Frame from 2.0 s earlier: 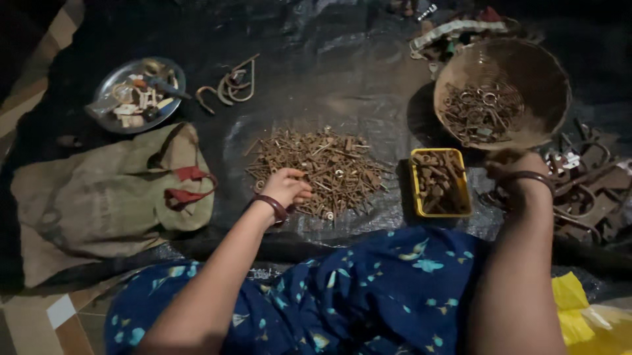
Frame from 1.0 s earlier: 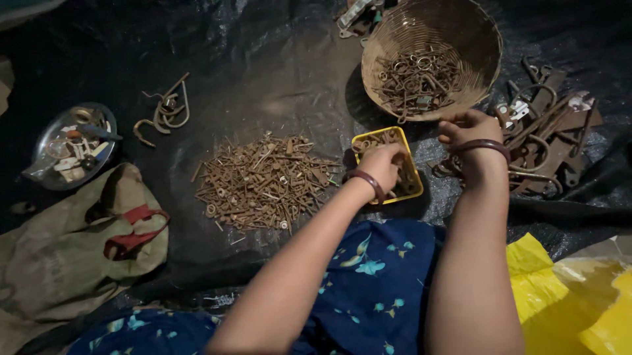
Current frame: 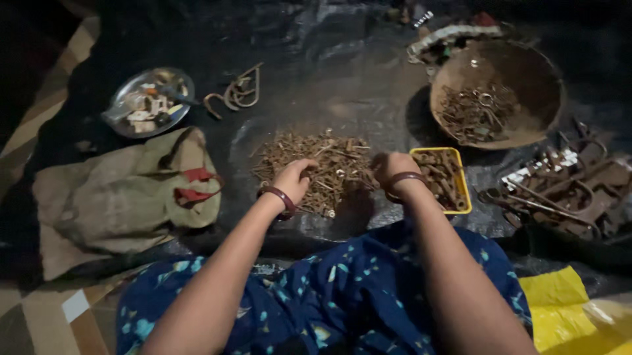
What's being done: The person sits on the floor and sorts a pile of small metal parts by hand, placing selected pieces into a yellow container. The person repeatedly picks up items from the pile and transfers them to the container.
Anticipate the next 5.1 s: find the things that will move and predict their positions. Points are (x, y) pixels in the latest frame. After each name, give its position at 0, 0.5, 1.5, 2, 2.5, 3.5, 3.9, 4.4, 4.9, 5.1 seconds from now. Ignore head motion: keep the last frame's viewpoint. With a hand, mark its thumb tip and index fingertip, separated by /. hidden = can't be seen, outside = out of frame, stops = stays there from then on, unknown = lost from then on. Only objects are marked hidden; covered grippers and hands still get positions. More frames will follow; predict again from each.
left hand: (306, 178)/(316, 164) (289, 187)/(295, 174) (308, 184)/(315, 172) (307, 185)/(314, 171) (300, 184)/(307, 171) (300, 180)/(305, 169) (300, 179)/(305, 170) (326, 187)/(334, 175) (421, 193)/(435, 182) (429, 197)/(442, 187)
right hand: (376, 167)/(374, 165) (356, 177)/(353, 164) (367, 181)/(369, 176) (357, 178)/(358, 174) (420, 136)/(421, 130) (330, 190)/(325, 179) (329, 189)/(328, 184) (427, 176)/(429, 164) (459, 197)/(465, 197) (454, 197)/(464, 194)

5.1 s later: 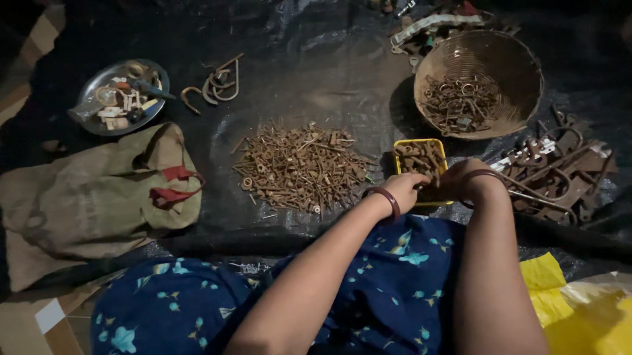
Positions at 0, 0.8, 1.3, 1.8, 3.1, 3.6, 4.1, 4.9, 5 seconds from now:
left hand: (414, 191)/(428, 180) (341, 179)/(353, 165) (261, 184)/(268, 169) (278, 177)/(284, 168) (276, 182)/(285, 167) (279, 181)/(286, 167) (282, 180)/(288, 164) (275, 184)/(283, 169) (275, 183)/(283, 169)
right hand: (439, 190)/(449, 187) (397, 159)/(398, 151) (340, 173)/(333, 161) (330, 183)/(333, 175) (405, 136)/(403, 136) (303, 189)/(311, 169) (316, 176)/(320, 168) (331, 178)/(329, 179) (341, 171)/(339, 173)

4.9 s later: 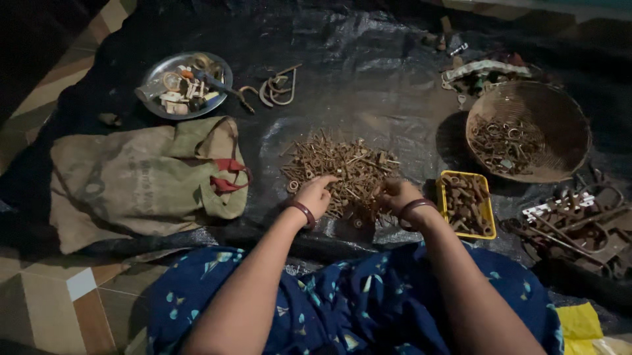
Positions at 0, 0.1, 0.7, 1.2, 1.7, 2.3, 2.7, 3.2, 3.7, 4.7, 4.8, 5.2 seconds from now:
pile of rusty screws, nails and nuts: (344, 174) (344, 174) (344, 174) (343, 175) (339, 177) (342, 183) (346, 186) (361, 185) (365, 189) (368, 185) (367, 183) (363, 183)
left hand: (326, 192)/(335, 178) (326, 191)/(335, 178) (321, 191)/(328, 178) (309, 192)/(305, 180) (308, 198)/(299, 174) (311, 181)/(295, 155) (312, 179)/(294, 157) (308, 180)/(299, 156) (324, 195)/(319, 183) (297, 182)/(300, 168) stops
right hand: (381, 195)/(377, 195) (390, 189)/(387, 191) (419, 168)/(420, 161) (347, 198)/(338, 179) (346, 201)/(337, 182) (351, 162)/(352, 146) (319, 153)/(326, 138) (307, 164)/(308, 150) (318, 195)/(313, 169) (314, 199)/(308, 178) (299, 206)/(297, 183) (330, 237)/(315, 227)

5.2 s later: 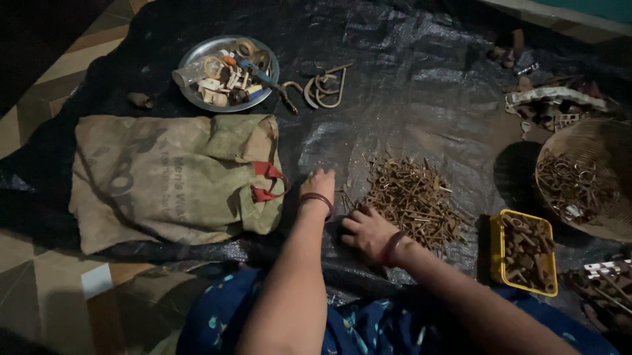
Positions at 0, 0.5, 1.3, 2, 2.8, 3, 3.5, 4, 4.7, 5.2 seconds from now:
pile of rusty screws, nails and nuts: (409, 202) (396, 199) (409, 205) stops
left hand: (327, 180)/(330, 173) (341, 190)/(339, 184) (325, 203)/(327, 197) (328, 217)/(318, 193) (356, 204)/(361, 197) (358, 205)/(363, 196) (364, 210)/(375, 198) (363, 210)/(374, 198) (367, 213)/(376, 200) (361, 209)/(371, 197)
right hand: (361, 254)/(345, 240) (422, 219)/(404, 211) (392, 259)/(371, 245) (446, 203)/(450, 191) (410, 210)/(421, 195) (407, 216)/(410, 209) (457, 205)/(455, 200) (524, 195)/(525, 191) (414, 206)/(412, 195) (416, 206)/(417, 195)

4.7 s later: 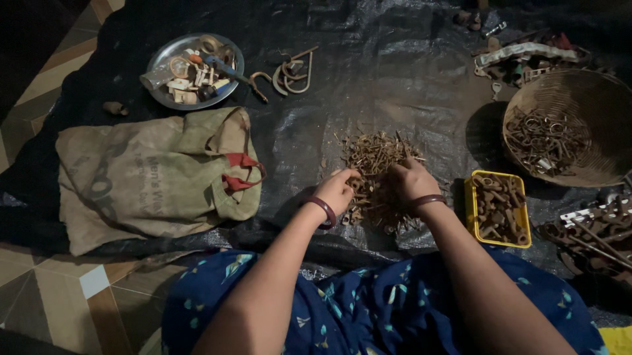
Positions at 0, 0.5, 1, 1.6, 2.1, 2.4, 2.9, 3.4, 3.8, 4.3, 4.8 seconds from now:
small metal washer: hidden hidden hidden hidden hidden hidden hidden (408, 182) (542, 135) stops
right hand: (394, 179)/(392, 168) (397, 179)/(398, 168) (413, 180)/(413, 177) (419, 195)/(424, 191) (449, 165)/(446, 157) (402, 181)/(398, 171) (414, 168)/(414, 160) (407, 188)/(409, 188) (523, 159)/(529, 155) (411, 174)/(408, 166) (413, 188)/(414, 179)

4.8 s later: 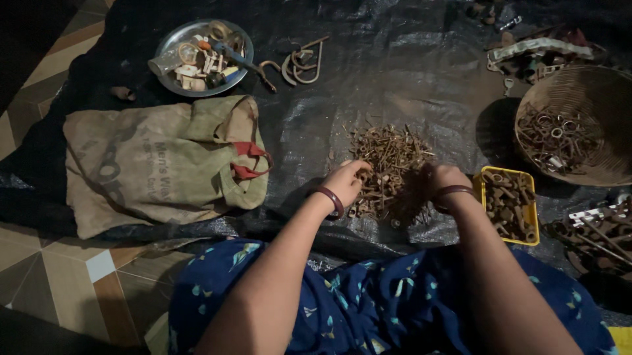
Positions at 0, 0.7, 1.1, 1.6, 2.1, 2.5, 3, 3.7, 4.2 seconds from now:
left hand: (357, 180)/(369, 168) (357, 180)/(368, 168) (354, 181)/(366, 170) (356, 182)/(369, 170) (355, 183)/(367, 164) (353, 183)/(364, 169) (356, 180)/(363, 165) (361, 184)/(373, 172) (371, 187)/(384, 175)
right hand: (422, 182)/(423, 174) (406, 172)/(407, 164) (405, 181)/(401, 168) (407, 179)/(406, 172) (415, 186)/(414, 182) (517, 147)/(513, 145) (395, 189)/(398, 178) (454, 177)/(452, 166) (526, 194)/(529, 186)

